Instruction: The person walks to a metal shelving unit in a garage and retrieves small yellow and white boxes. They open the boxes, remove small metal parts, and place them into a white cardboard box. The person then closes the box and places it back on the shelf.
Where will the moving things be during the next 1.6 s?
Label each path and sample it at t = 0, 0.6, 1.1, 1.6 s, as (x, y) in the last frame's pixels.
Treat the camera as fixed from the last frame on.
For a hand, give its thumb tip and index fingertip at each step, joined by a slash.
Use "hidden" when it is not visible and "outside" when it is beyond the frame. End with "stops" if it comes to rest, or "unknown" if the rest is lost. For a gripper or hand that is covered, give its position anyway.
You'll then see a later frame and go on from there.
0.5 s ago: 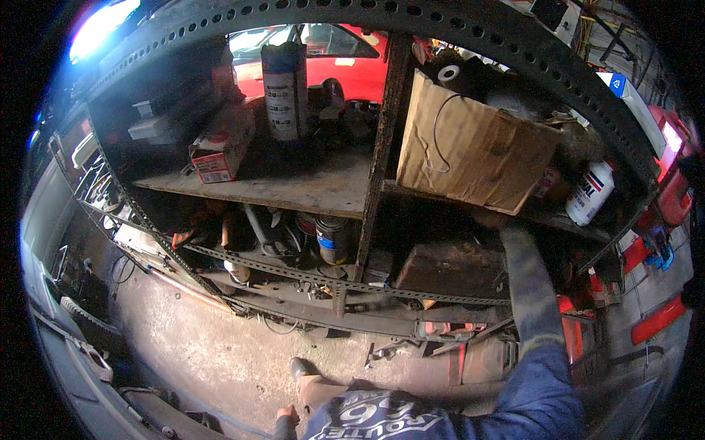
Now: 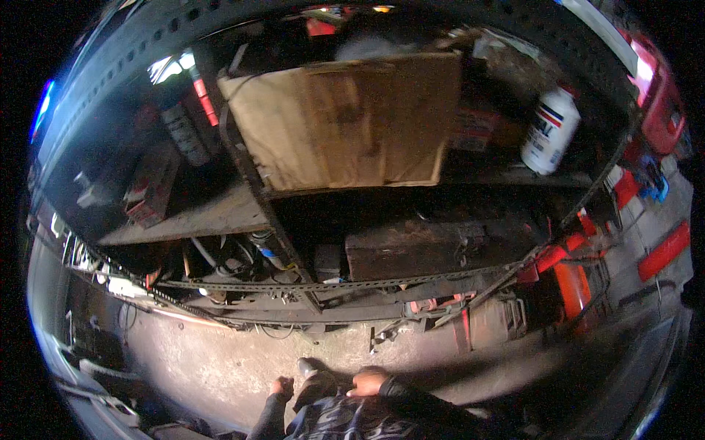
left hand: (294, 382)/(291, 384) (259, 383)/(261, 382) (249, 396)/(247, 398) (244, 384)/(243, 385)
right hand: (349, 397)/(358, 384) (382, 379)/(387, 382) (380, 324)/(378, 330) (548, 228)/(561, 215)

